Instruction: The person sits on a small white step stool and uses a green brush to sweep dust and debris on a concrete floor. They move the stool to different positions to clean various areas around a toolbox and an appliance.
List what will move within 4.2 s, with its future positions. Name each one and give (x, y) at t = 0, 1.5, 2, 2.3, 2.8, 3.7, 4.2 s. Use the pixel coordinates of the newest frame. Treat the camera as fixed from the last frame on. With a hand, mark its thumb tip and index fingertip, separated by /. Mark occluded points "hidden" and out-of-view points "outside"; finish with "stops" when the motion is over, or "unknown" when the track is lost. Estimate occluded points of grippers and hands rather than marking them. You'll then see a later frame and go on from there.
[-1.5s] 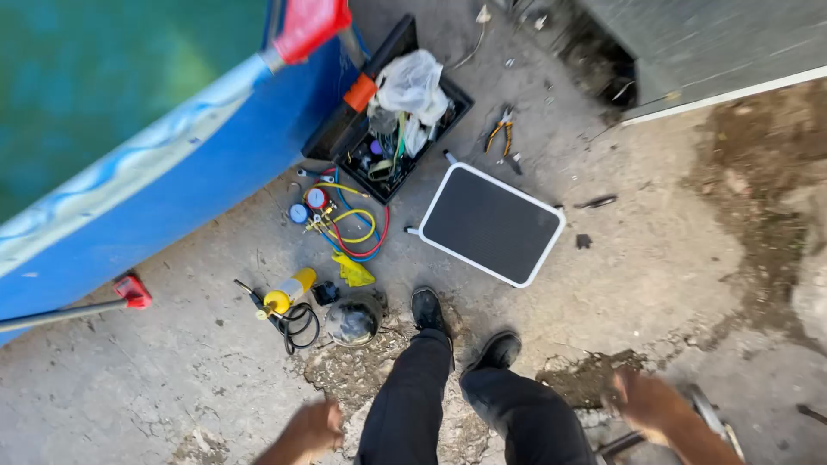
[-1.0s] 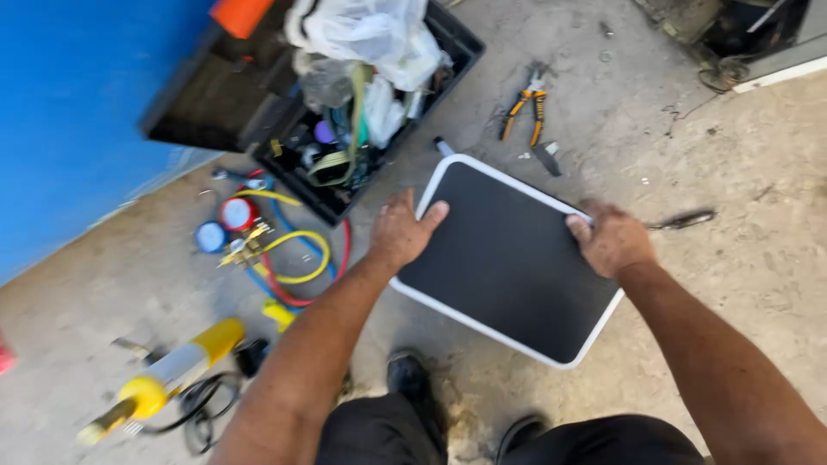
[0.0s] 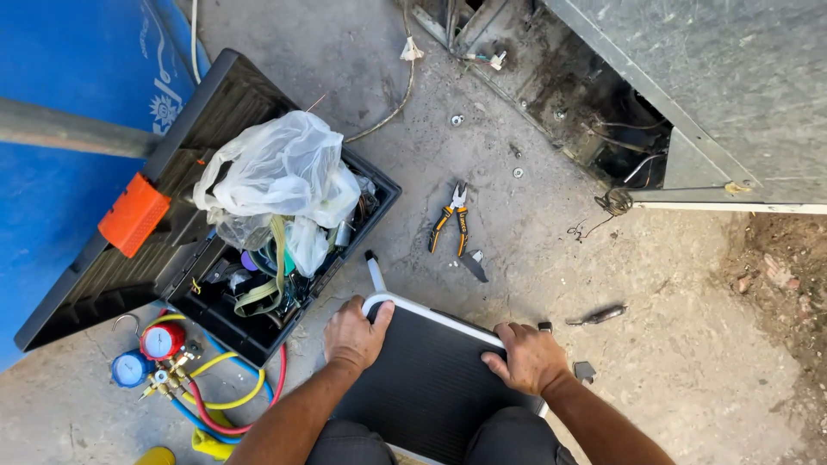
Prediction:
left hand: (389, 302)/(366, 313) (385, 304)/(356, 299) (388, 304)/(358, 305) (389, 306)/(359, 299) (402, 288)/(373, 285) stops
right hand: (483, 356)/(502, 339) (487, 355)/(500, 339) (485, 355)/(500, 340) (483, 355)/(501, 340) (483, 355)/(500, 338) (488, 357)/(505, 348) (474, 316)/(488, 316)

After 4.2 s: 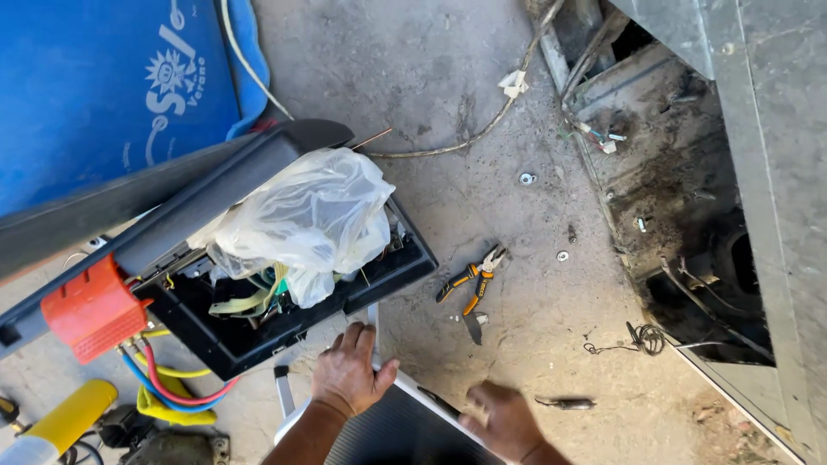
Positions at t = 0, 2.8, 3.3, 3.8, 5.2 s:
right hand: (460, 419)/(471, 405) (615, 39)/(634, 51) (641, 66)/(647, 58) (638, 108)/(641, 108) unknown

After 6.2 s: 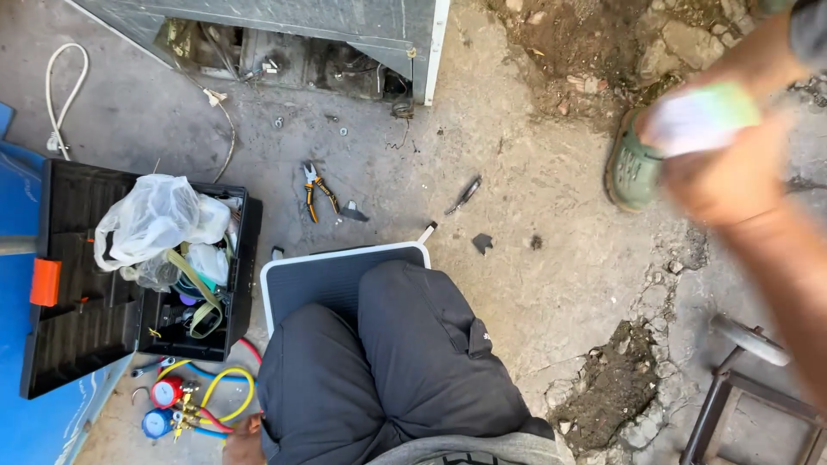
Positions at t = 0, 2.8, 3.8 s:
green hand brush: (708, 119) (198, 99) (201, 62)
left hand: (258, 428)/(263, 422) (309, 257)/(293, 264) (305, 256)/(291, 264)
right hand: (653, 155)/(662, 154) (224, 94)/(208, 85) (212, 73)/(200, 63)

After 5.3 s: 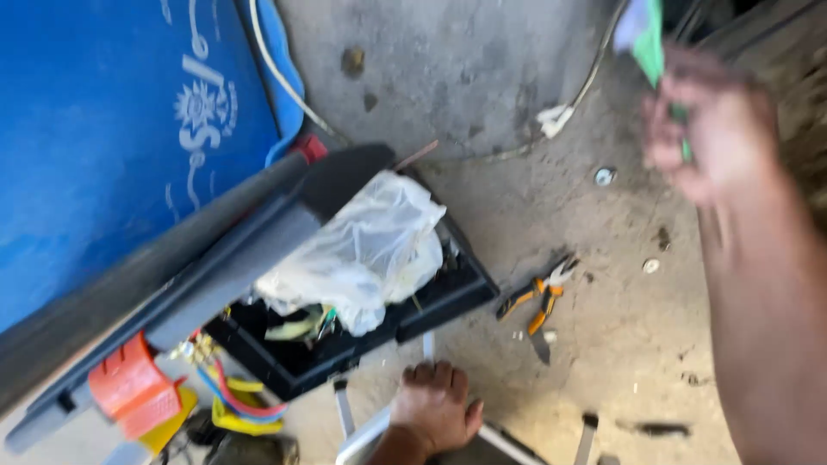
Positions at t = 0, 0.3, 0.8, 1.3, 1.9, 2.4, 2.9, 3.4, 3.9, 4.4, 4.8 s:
green hand brush: (654, 62) (623, 38) (606, 30) (617, 7) (747, 55) (771, 68) (746, 41) (670, 123) (649, 167) (698, 50) (708, 33)
right hand: (667, 80)/(651, 33) (620, 91)/(612, 55) (639, 81)/(629, 22) (644, 86)/(635, 28) (767, 95)/(766, 53) (789, 99)/(766, 82) (754, 67)/(741, 33) (705, 164)/(692, 171) (691, 211)/(665, 191) (727, 84)/(718, 86) (731, 99)/(718, 87)

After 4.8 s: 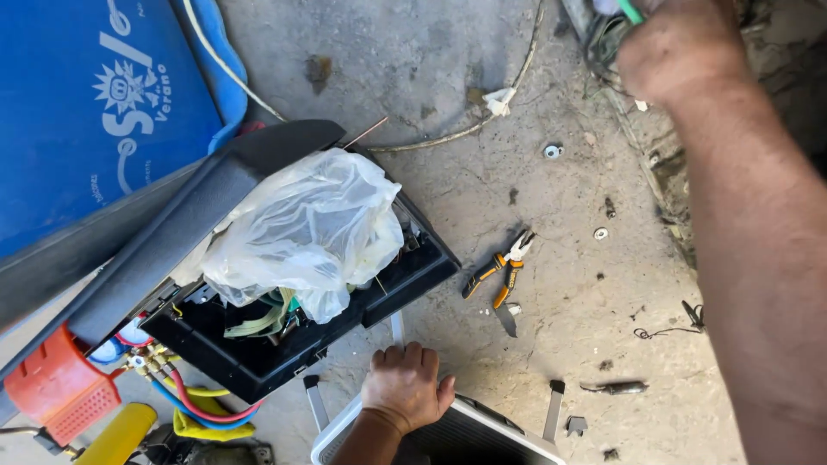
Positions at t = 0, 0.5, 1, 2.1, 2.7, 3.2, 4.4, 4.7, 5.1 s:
green hand brush: (627, 10) (611, 35) (585, 121) (661, 123) (652, 43) (632, 66) (670, 65) (586, 75) (579, 172)
right hand: (650, 72)/(639, 62) (651, 101)/(623, 62) (659, 160)/(633, 163) (658, 150)/(639, 144) (691, 62)/(702, 87) (644, 94)/(637, 72) (679, 115)/(678, 103) (612, 126)/(598, 99) (610, 215)/(596, 206)

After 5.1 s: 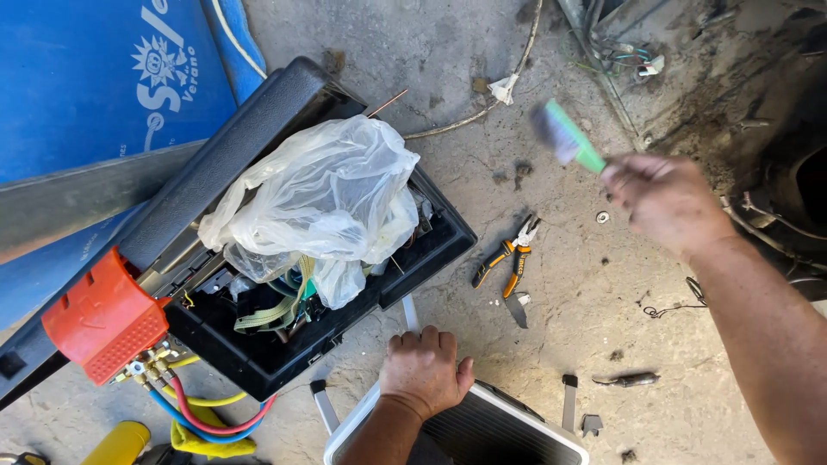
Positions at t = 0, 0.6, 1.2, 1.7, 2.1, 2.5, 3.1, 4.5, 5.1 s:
green hand brush: (578, 143) (589, 95) (755, 35) (751, 30) (790, 25) (729, 43) outside (694, 36) (703, 42)
right hand: (611, 180)/(596, 175) (616, 142)/(605, 108) (755, 53)/(759, 36) (757, 54)/(754, 29) (767, 116)/(763, 68) (726, 87)/(721, 71) (706, 32)/(706, 17) (718, 95)/(716, 92) (703, 87)/(697, 62)

